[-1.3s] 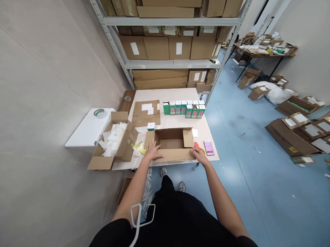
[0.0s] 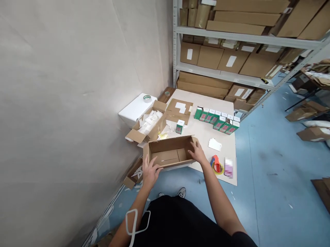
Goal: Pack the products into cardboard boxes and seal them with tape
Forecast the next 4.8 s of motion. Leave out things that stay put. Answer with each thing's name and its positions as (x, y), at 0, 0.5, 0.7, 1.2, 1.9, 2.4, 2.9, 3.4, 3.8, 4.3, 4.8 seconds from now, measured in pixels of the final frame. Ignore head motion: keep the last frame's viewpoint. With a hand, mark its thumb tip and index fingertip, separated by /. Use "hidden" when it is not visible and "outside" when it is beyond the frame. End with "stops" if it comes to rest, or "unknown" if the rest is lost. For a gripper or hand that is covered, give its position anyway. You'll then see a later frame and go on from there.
long brown cardboard box: (171, 152) (158, 160) (154, 161) (149, 158) (154, 150) (150, 153) (163, 145) (194, 135) (203, 134) (201, 137) (201, 137)
small white paper scrap: hidden hidden hidden hidden hidden (153, 120) (164, 153) (187, 145) (194, 139) stops
left hand: (161, 167)/(161, 168) (144, 178)/(145, 180) (139, 180)/(139, 182) (142, 175)/(141, 177) (151, 166)/(150, 166) (146, 168)/(145, 170) (156, 161)/(156, 163) (184, 146)/(182, 147) (190, 143)/(190, 142) (180, 127)/(182, 125) (176, 121)/(176, 119)
right hand: (188, 150)/(190, 141) (169, 145)/(170, 141) (163, 147)/(164, 143) (149, 130)/(150, 126) (150, 126)/(150, 125) (150, 124)/(146, 121) (170, 147)/(168, 144) (199, 135)/(197, 130) (201, 130)/(201, 125) (182, 117)/(182, 116) (183, 119)/(183, 119)

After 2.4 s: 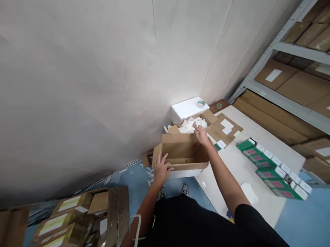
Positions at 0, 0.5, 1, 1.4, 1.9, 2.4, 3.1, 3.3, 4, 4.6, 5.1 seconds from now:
long brown cardboard box: (181, 156) (197, 157) (235, 169) (245, 174) (241, 176) (241, 176) (241, 176) (241, 176) (241, 176) (243, 178) (239, 176)
green and white product carton: (220, 145) (220, 145) (220, 145) (220, 145) (220, 145) (217, 142) (217, 133) (219, 124) (254, 160) (257, 187) (243, 185)
small white paper scrap: (195, 126) (189, 162) (216, 170) (226, 168) (227, 169) (227, 169) (227, 169) (227, 169) (227, 169) (227, 169) (223, 172)
left hand: (172, 168)/(171, 169) (184, 169)/(182, 169) (217, 173)/(214, 172) (222, 172)/(222, 170) (221, 149)/(223, 148) (217, 139)/(217, 137) (216, 131)/(217, 127) (216, 121)/(216, 116) (242, 153)/(242, 145) (228, 178)/(228, 169) (220, 176)/(219, 175)
right hand: (195, 131)/(193, 126) (205, 165)/(203, 160) (245, 176)/(244, 168) (249, 171)/(250, 164) (230, 142)/(229, 140) (227, 142)/(225, 141) (225, 135)/(222, 134) (226, 130)/(228, 130) unknown

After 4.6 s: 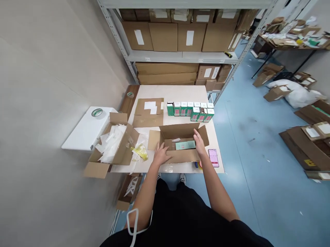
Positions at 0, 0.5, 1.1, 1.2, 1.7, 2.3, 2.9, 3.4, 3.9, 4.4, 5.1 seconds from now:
long brown cardboard box: (180, 143) (176, 147) (130, 176) (126, 181) (122, 187) (122, 182) (113, 189) (113, 185) (139, 161) (170, 140) (168, 141)
green and white product carton: (185, 145) (178, 154) (136, 184) (132, 187) (131, 188) (134, 179) (129, 179) (136, 173) (160, 155) (179, 142) (177, 140)
small white paper scrap: (176, 140) (174, 148) (140, 170) (137, 173) (132, 186) hidden hidden hidden hidden hidden hidden
bunch of white paper strips: hidden hidden hidden hidden hidden (112, 155) (94, 156) (123, 179) (147, 162) (170, 143) (165, 141)
left hand: (173, 154)/(169, 147) (168, 159)/(167, 159) (130, 197)/(130, 199) (125, 202)/(125, 205) (119, 213)/(119, 214) (122, 209)/(120, 210) (116, 211)/(115, 213) (119, 205)/(121, 206) (141, 179)/(142, 180) (160, 152)/(161, 152) (155, 157)/(151, 145)
right hand: (194, 135)/(194, 129) (179, 140)/(180, 131) (124, 165)/(124, 154) (117, 165)/(115, 156) (116, 158)/(114, 160) (114, 159)/(114, 160) (98, 158)/(85, 160) (133, 183)/(123, 188) (157, 163)/(149, 156) (185, 147)/(181, 139) (187, 149)/(195, 137)

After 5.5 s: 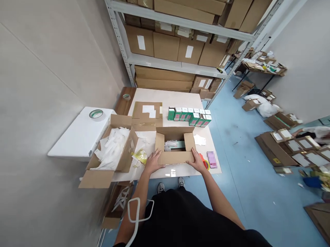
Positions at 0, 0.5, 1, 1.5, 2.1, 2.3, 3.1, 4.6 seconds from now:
long brown cardboard box: (174, 145) (174, 141) (179, 141) (178, 141) (182, 145) stops
orange and blue tape dispenser: (204, 162) (204, 162) (204, 162) (204, 162) (204, 161) (202, 158) (195, 141) (193, 147)
left hand: (164, 167)/(161, 151) (161, 147)/(157, 144) (166, 138)/(161, 126) (181, 146)/(175, 137) unknown
right hand: (187, 161)/(191, 148) (196, 148)/(196, 144) (191, 146)/(199, 142) (191, 146)/(197, 142) (196, 164)/(200, 162) unknown

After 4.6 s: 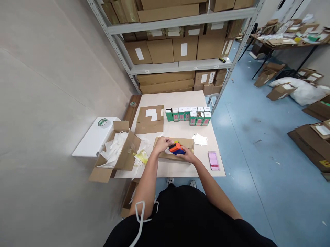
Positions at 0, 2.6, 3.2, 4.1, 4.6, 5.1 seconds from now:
orange and blue tape dispenser: (177, 148) (163, 144) (173, 145) (193, 147) (203, 150) (191, 145)
right hand: (177, 155)/(177, 149) (162, 144)/(171, 145) (170, 144)/(179, 144) (194, 146)/(202, 147) (202, 148)/(210, 151) (192, 144)/(200, 148)

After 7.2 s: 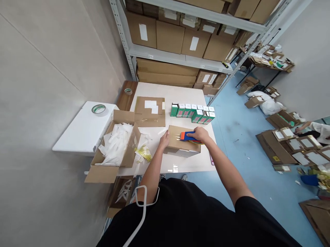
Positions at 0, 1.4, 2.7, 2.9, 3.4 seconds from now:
long brown cardboard box: hidden (201, 143) (181, 140) (178, 139) (177, 141)
orange and blue tape dispenser: (189, 137) (237, 150) (183, 132) (178, 132) (170, 136)
right hand: (187, 134)/(194, 135) (233, 147)/(242, 151) (183, 129)/(188, 133) (177, 129)/(183, 133) (169, 134)/(175, 133)

